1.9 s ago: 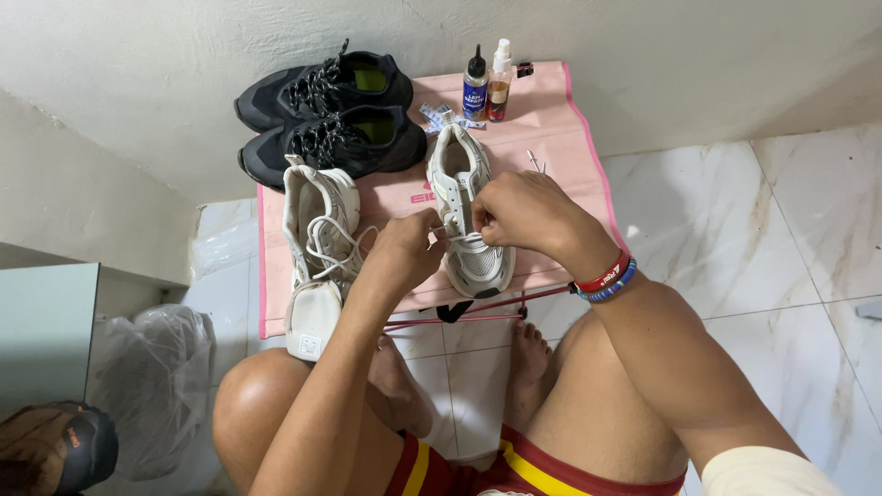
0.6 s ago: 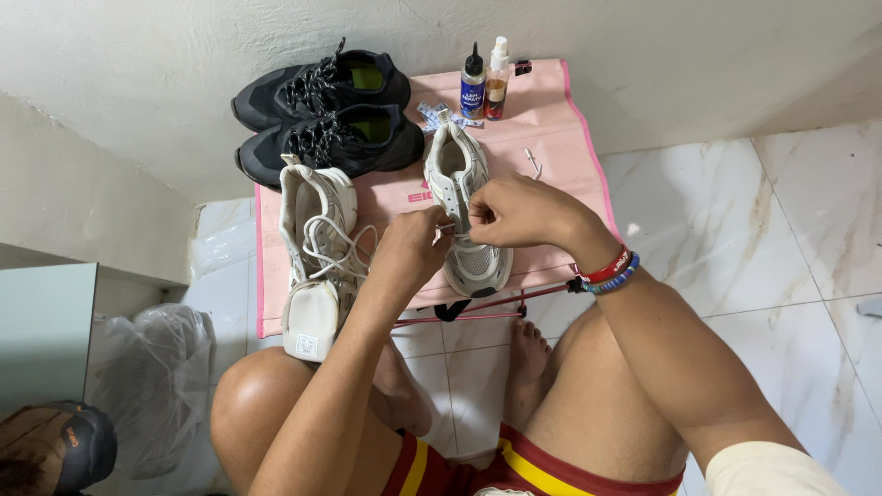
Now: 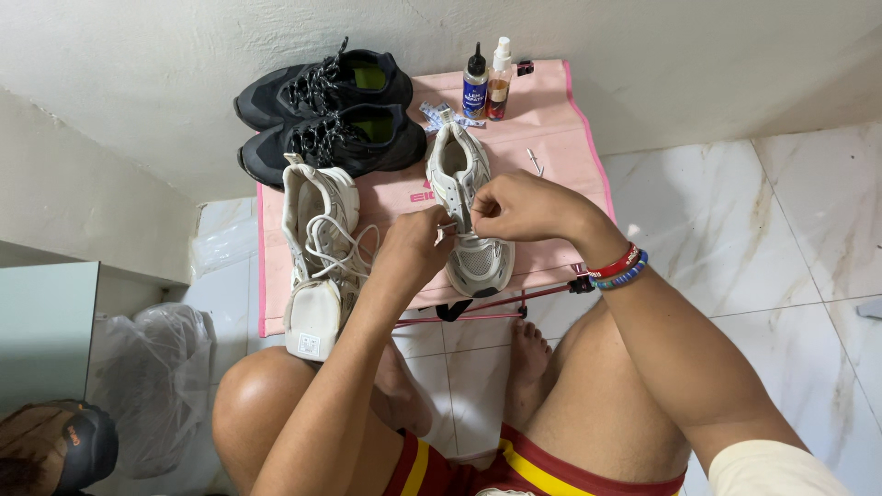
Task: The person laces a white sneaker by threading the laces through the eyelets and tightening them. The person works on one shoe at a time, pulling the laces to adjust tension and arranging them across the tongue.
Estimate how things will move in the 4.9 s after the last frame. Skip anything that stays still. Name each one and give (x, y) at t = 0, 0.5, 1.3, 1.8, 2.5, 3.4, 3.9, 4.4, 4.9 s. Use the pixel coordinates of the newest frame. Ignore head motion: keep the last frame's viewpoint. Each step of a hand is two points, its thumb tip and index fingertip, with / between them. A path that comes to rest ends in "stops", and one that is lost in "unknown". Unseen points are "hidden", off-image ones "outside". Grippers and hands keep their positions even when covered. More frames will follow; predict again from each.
left hand: (451, 238)/(448, 231) (440, 222)/(440, 223) (442, 241)/(444, 240) (442, 243)/(438, 243) (442, 243)/(440, 247) (450, 236)/(442, 236) (449, 223)/(441, 225) (447, 223)/(443, 221) (442, 228)/(442, 226)
right hand: (471, 232)/(490, 235) (476, 210)/(472, 209) (475, 234)/(476, 241) (479, 229)/(462, 232) (467, 226)/(458, 226) (461, 230)/(464, 232) (461, 225)/(473, 229) (462, 224)/(471, 228) (472, 216)/(482, 215)

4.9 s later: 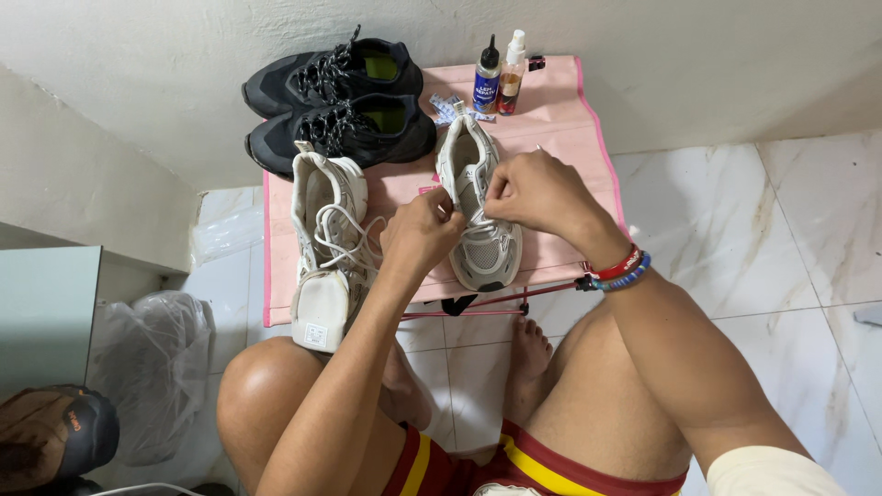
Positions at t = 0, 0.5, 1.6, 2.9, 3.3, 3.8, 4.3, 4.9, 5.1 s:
white shoelace: (478, 225) (503, 191) (483, 218) (486, 217) (485, 226) (498, 233) (511, 236) stops
left hand: (455, 221)/(453, 219) (457, 220)/(456, 218) (459, 218)/(457, 214) (462, 217)/(458, 214) (464, 216)/(459, 212) (464, 217)/(461, 215) (470, 217)/(459, 219) (475, 211)/(462, 214) (488, 206)/(481, 187)
right hand: (485, 209)/(495, 209) (536, 169)/(533, 164) (497, 208)/(494, 204) (498, 208)/(487, 198) (500, 230)/(500, 227) (532, 268)/(527, 261) (519, 214)/(521, 226) (502, 198)/(516, 201) (499, 187)/(490, 172)

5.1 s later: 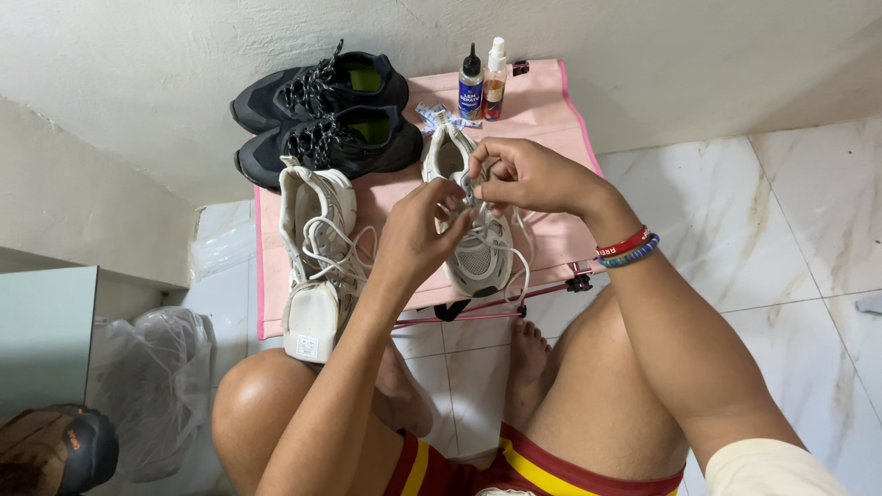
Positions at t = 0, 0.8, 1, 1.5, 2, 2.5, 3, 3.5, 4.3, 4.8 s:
white shoelace: (489, 237) (460, 221) (468, 223) (451, 227) (457, 224) (467, 225) (462, 225) (464, 229) (467, 225) (469, 222)
left hand: (470, 214)/(463, 195) (399, 183)/(393, 190) (412, 239)/(424, 259) (326, 158)/(340, 149) (317, 147)/(319, 160) (252, 141)/(260, 145) (273, 139)/(284, 145) (358, 168)/(368, 163) (450, 250)/(436, 215) (455, 240)/(457, 226)
right hand: (479, 194)/(470, 180) (495, 176)/(488, 167) (484, 190)/(478, 184) (501, 248)/(504, 245) (531, 121)/(523, 128) (641, 34)/(630, 58) (671, 39)/(649, 52) (515, 228)/(502, 216) (486, 190)/(477, 184) (504, 221)/(490, 227)

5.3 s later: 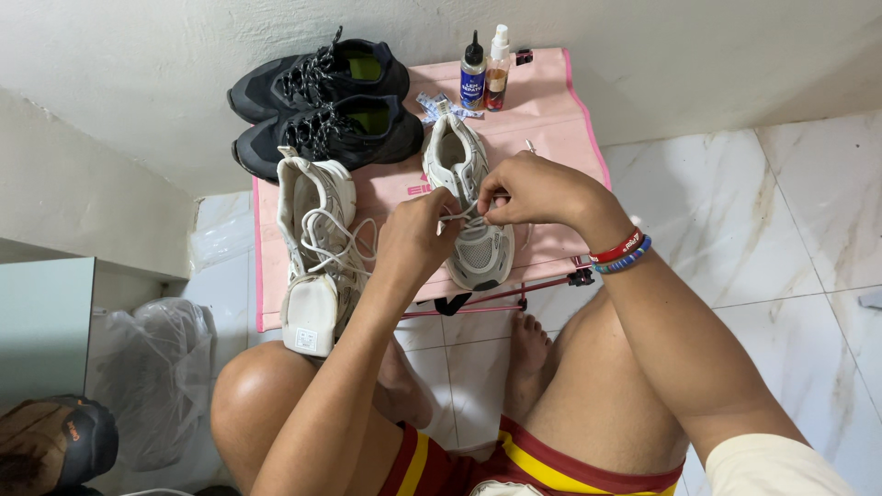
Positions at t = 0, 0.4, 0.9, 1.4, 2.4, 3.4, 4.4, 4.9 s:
white shoelace: (467, 216) (467, 210) (468, 213) (449, 139) (484, 222) (484, 227) (490, 230) (471, 228)
left hand: (454, 226)/(456, 214) (412, 219)/(417, 209) (470, 196)/(476, 189) (404, 163)/(409, 160) (466, 217)/(467, 221) (474, 214)/(477, 206) (473, 213)/(468, 209) (431, 197)/(434, 196)
right hand: (494, 223)/(487, 220) (494, 155)/(482, 140) (465, 175)/(458, 161) (617, 75)/(575, 87) (496, 205)/(495, 208) (500, 212)/(500, 216) (478, 201)/(496, 197) (484, 204)/(499, 198)

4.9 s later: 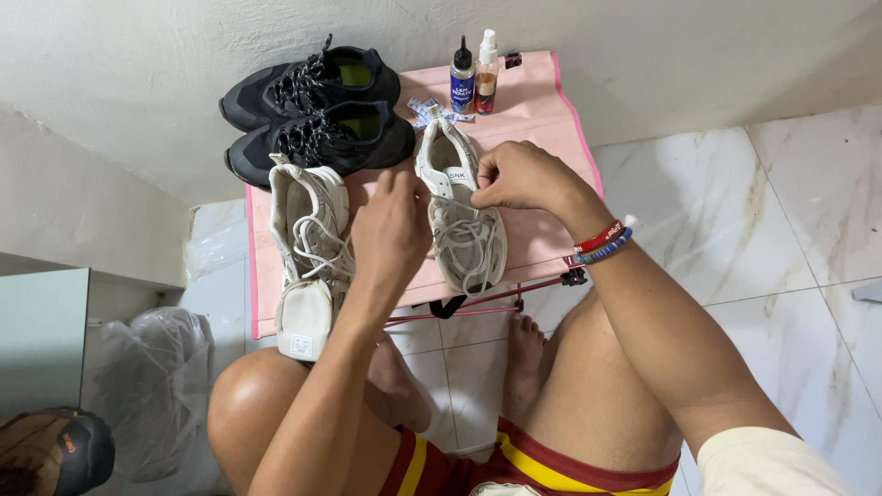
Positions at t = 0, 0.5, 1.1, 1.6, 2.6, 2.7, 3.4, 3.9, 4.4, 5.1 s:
white shoelace: (462, 230) (444, 216) (439, 236) (446, 228) (431, 220) (432, 220) (470, 209) (468, 213) (427, 208) (435, 209)
left hand: (421, 200)/(424, 200) (352, 154)/(358, 149) (380, 252)/(387, 246) (425, 221)/(433, 229) (389, 185)/(400, 184) (394, 186)/(405, 183) (448, 236)/(430, 231) (418, 209)/(417, 205) (405, 209)/(415, 170) (344, 169)/(369, 146)
right hand: (474, 207)/(489, 201) (470, 207)/(487, 200) (472, 209)/(486, 202) (470, 210)/(487, 202) (443, 204)/(436, 204) (438, 210)/(435, 213) (536, 75)/(567, 138) (502, 196)/(501, 192) (438, 240)/(439, 227) (495, 263)/(490, 254)

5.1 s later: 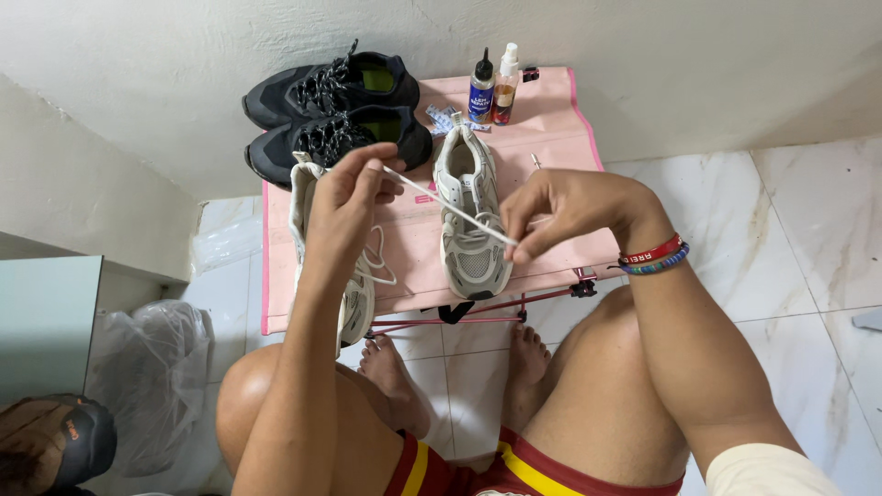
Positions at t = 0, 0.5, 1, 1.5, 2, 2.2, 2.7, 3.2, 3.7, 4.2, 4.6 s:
white shoelace: (459, 212) (462, 254) (470, 227) (458, 235) (460, 240) stops
left hand: (371, 168)/(397, 147) (348, 155)/(336, 117) (445, 207)/(446, 199) (396, 169)/(396, 164) (382, 163)/(387, 159) (408, 191)/(407, 184) (426, 227)/(425, 224) (428, 234)/(428, 232) (430, 235)/(430, 231) (430, 234)/(430, 231) (442, 230)/(438, 229)
right hand: (516, 268)/(511, 258) (501, 269)/(478, 245) (447, 203)/(447, 194) (460, 208)/(456, 205) (475, 254)/(468, 253) (481, 239)/(468, 238) (474, 221)/(459, 221) (475, 217)/(461, 218) (475, 219)/(461, 220) (472, 220)/(461, 221) (468, 223)/(458, 225)

